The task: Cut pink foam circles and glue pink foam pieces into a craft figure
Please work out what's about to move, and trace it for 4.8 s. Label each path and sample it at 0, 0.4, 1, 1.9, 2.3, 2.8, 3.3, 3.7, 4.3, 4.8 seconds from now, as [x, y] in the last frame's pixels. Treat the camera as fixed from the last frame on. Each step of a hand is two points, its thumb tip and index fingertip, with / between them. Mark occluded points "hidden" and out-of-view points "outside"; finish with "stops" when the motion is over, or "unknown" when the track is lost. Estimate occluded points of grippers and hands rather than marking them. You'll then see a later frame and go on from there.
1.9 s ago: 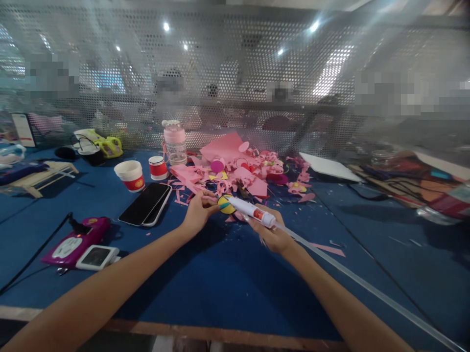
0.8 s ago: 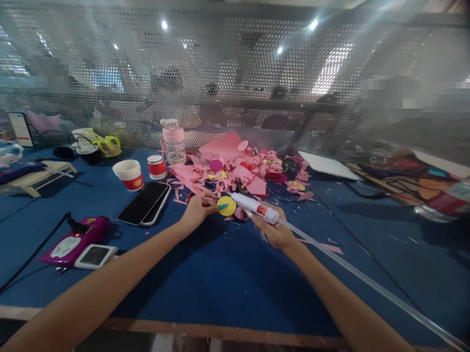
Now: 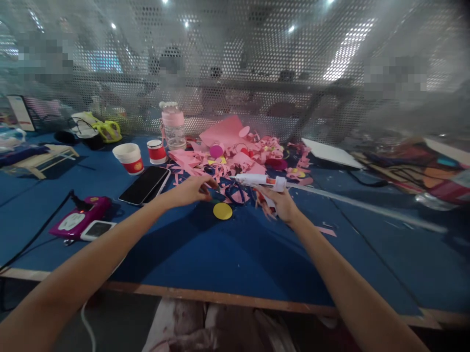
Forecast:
white hot glue gun: [266, 181] [251, 194] [246, 199] stops
left hand: [211, 201]/[218, 188] [191, 199]/[206, 190] [190, 201]/[209, 196] [191, 201]/[208, 196] [190, 202]/[208, 197] [190, 201]/[207, 197] [190, 198]/[203, 200] stops
right hand: [258, 187]/[259, 199] [249, 201]/[253, 211] [244, 207]/[249, 214] [242, 208]/[249, 215] [244, 208]/[250, 215] [244, 209]/[249, 215] [241, 206]/[248, 212] stops

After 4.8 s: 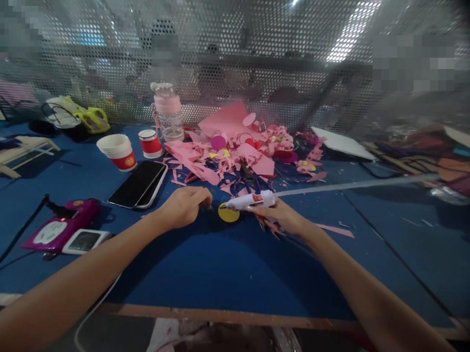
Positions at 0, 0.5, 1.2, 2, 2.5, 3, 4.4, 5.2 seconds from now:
white hot glue gun: [255, 199] [257, 198] [266, 195] [265, 198] [267, 199] [263, 196] [270, 198] [266, 204]
left hand: [193, 201]/[209, 204] [195, 201]/[208, 205] [196, 200]/[208, 206] [199, 204]/[220, 202] stops
right hand: [249, 208]/[257, 214] [251, 207]/[252, 210] [261, 204]/[271, 214] [259, 208]/[271, 216] [261, 208]/[271, 214] [256, 207]/[265, 213] [264, 209]/[276, 214] [262, 215]/[267, 216]

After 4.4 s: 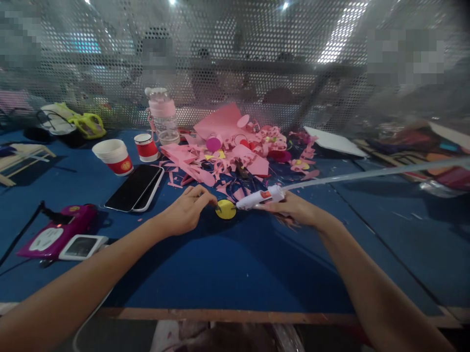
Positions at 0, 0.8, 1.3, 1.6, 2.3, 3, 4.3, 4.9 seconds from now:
white hot glue gun: [263, 198] [258, 203] [298, 174] [279, 187] [286, 193] stops
pink foam craft figure: [240, 155] [240, 155] [240, 155] [240, 155] [240, 155] [251, 159] [247, 171] [242, 177]
left hand: [194, 207]/[215, 205] [194, 207]/[215, 204] [191, 197]/[206, 189] [202, 188]/[207, 166] [219, 192]/[226, 191] [226, 190]/[222, 167] [199, 161]/[197, 147] [199, 194]/[203, 176]
right hand: [259, 209]/[271, 213] [256, 214]/[262, 215] [292, 182]/[296, 178] [290, 191]/[288, 185] [244, 183]/[242, 188] [261, 164]/[260, 163] [244, 183]/[246, 181] [233, 188]/[239, 189]

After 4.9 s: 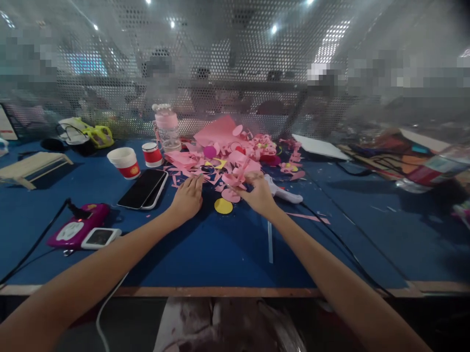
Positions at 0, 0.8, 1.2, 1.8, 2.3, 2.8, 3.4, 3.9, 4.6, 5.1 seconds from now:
yellow foam circle: [223, 206] [223, 206] hidden hidden hidden hidden hidden hidden [233, 186] [231, 187]
pink foam craft figure: [237, 179] [227, 193] [227, 194] [227, 194] [226, 194] [226, 194] [226, 194] [226, 194] [247, 171] [242, 193]
left hand: [200, 194]/[203, 178] [198, 196]/[203, 180] [197, 197]/[203, 180] [196, 197]/[203, 180] [197, 197]/[203, 180] [197, 197]/[203, 180] [197, 197]/[203, 180] [197, 198]/[204, 180] [208, 191]/[209, 170] [216, 191]/[213, 183]
right hand: [229, 186]/[234, 187] [222, 196]/[227, 198] [222, 197]/[228, 197] [223, 198]/[228, 190] [222, 199]/[226, 191] [222, 199]/[226, 193] [223, 198]/[227, 195] [223, 198]/[226, 195] [237, 177]/[238, 181] [232, 179]/[226, 187]

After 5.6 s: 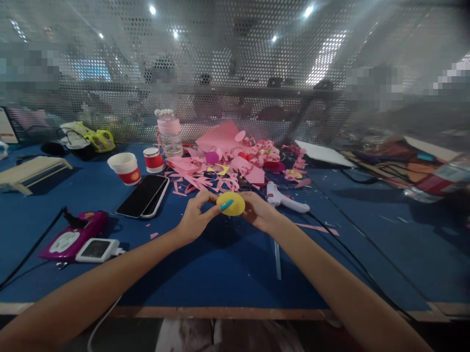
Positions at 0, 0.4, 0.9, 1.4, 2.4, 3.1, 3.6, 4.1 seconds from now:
pink foam craft figure: [239, 193] [235, 188] [231, 188] [230, 188] [231, 193] [233, 192] [232, 192] [233, 195]
left hand: [224, 205]/[219, 203] [229, 215]/[222, 197] [230, 218]/[228, 214] [231, 219]/[226, 214] [231, 223]/[228, 217] [231, 223]/[229, 213] [230, 219]/[228, 213] [230, 222]/[228, 218]
right hand: [229, 190]/[229, 202] [227, 193]/[233, 201] [227, 201]/[232, 203] stops

